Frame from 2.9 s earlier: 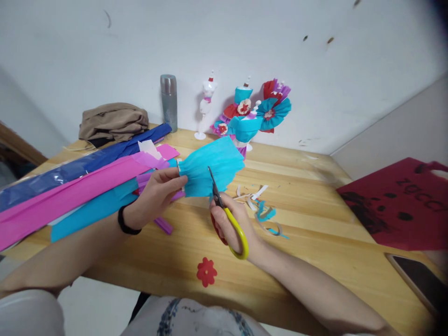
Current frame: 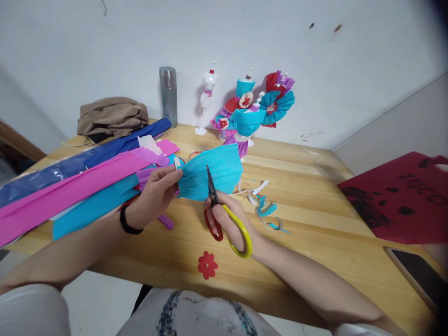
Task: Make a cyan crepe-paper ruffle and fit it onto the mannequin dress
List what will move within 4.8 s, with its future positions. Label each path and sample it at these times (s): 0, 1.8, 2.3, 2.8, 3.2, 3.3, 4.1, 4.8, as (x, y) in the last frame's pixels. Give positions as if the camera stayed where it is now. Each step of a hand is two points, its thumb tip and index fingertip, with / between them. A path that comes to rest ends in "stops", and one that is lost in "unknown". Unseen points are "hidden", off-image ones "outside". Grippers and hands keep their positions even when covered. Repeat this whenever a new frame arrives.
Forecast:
cyan pleated ruffle with white tape band: (202, 175) (197, 176) (195, 177) (195, 180) (199, 182) (200, 182) (199, 185) (199, 186)
left hand: (186, 170)/(177, 183) (179, 165)/(186, 167) (181, 164)/(186, 163) (182, 165)/(187, 166) (188, 170)/(183, 182) (190, 173)/(185, 183) (192, 175)/(188, 186) (192, 176)/(182, 190)
right hand: (211, 206)/(207, 212) (203, 207)/(208, 214) (201, 211)/(205, 217) (204, 217)/(198, 219) (210, 210)/(203, 214) (211, 209)/(205, 214) stops

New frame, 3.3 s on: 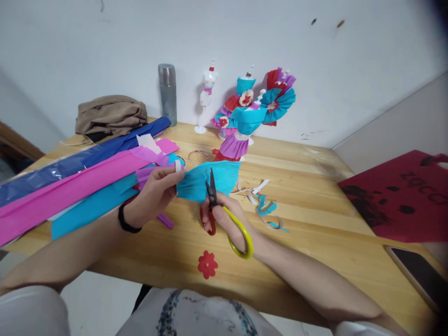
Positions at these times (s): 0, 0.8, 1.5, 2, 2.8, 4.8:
right hand: (211, 209)/(205, 213) (211, 207)/(207, 211) (210, 206)/(208, 213) (209, 204)/(209, 214) (209, 206)/(204, 213) (213, 199)/(211, 211)

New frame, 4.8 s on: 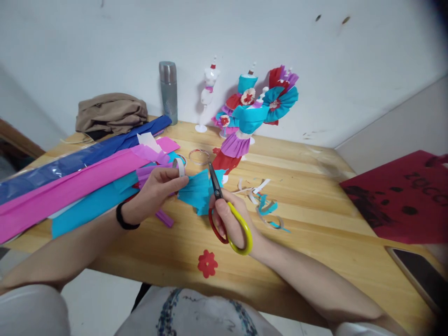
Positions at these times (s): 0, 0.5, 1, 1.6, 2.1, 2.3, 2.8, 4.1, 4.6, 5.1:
scissors with red and yellow handles: (223, 205) (230, 210) (218, 231) (217, 252) stops
cyan pleated ruffle with white tape band: hidden (178, 160) (186, 154) (187, 159) (189, 174) (190, 202) (236, 202) (237, 214) (231, 202) (227, 195)
right hand: (213, 198)/(212, 210) (213, 223)/(226, 217) (223, 236)/(210, 225) (224, 260)/(214, 246) (221, 219)/(225, 227) (236, 174)/(229, 181) (259, 175)/(256, 193) (239, 166)/(236, 186) (231, 168)/(241, 176) unknown

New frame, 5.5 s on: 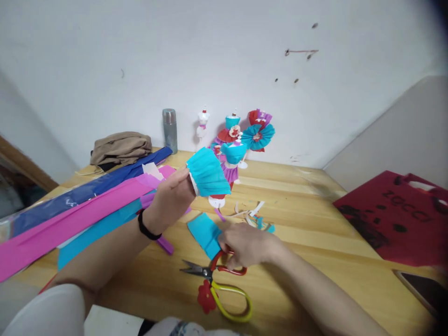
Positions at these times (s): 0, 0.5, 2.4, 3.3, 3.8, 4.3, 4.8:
scissors with red and yellow handles: (216, 277) (214, 278) hidden (233, 207) stops
cyan pleated ruffle with white tape band: (207, 173) (193, 162) (210, 186) stops
left hand: (187, 165)/(205, 160) (177, 153)/(191, 146) (200, 172)/(216, 174) (202, 173)/(215, 179) (200, 175)/(213, 181) (200, 173)/(214, 183) (201, 173)/(210, 179)
right hand: (231, 265)/(233, 257) (231, 285)/(230, 278) unknown

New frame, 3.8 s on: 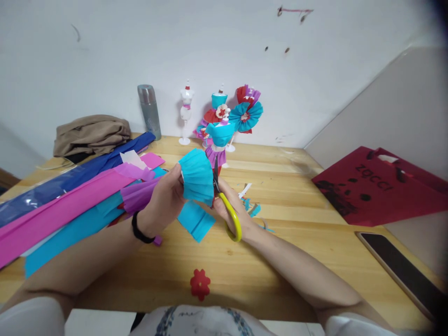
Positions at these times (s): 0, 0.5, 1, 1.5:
left hand: (184, 161)/(198, 168) (184, 160)/(200, 170) (184, 160)/(195, 165) (180, 161)/(190, 163)
right hand: (214, 201)/(205, 196) (209, 199)/(203, 192) (205, 197)/(206, 196) (217, 188)/(209, 185)

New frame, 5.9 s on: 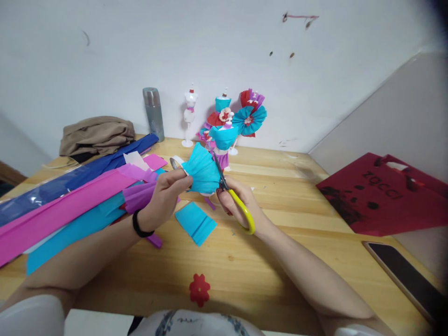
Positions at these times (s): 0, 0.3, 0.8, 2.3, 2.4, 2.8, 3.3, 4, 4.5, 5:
scissors with red and yellow handles: (227, 190) (231, 188) (213, 260) (182, 268) stops
cyan pleated ruffle with white tape band: (202, 170) (202, 168) (183, 156) (183, 198) (183, 199) (189, 220) (195, 222) (191, 213) (189, 210) (188, 207)
rectangular cyan crepe-paper piece: (195, 223) (195, 223) (195, 223) (224, 228) (229, 230) (243, 228) (237, 217) (237, 248) (229, 241) (235, 242)
left hand: (193, 178)/(179, 192) (193, 177)/(181, 192) (185, 160)/(176, 168) unknown
right hand: (212, 194)/(221, 200) (222, 186)/(217, 189) (209, 270)/(207, 262) (216, 206)/(216, 201) (219, 203)/(219, 199) (250, 227)/(230, 203) (240, 213)/(231, 195) (252, 239)/(252, 242) (230, 222)/(231, 231) (224, 227)/(223, 225)

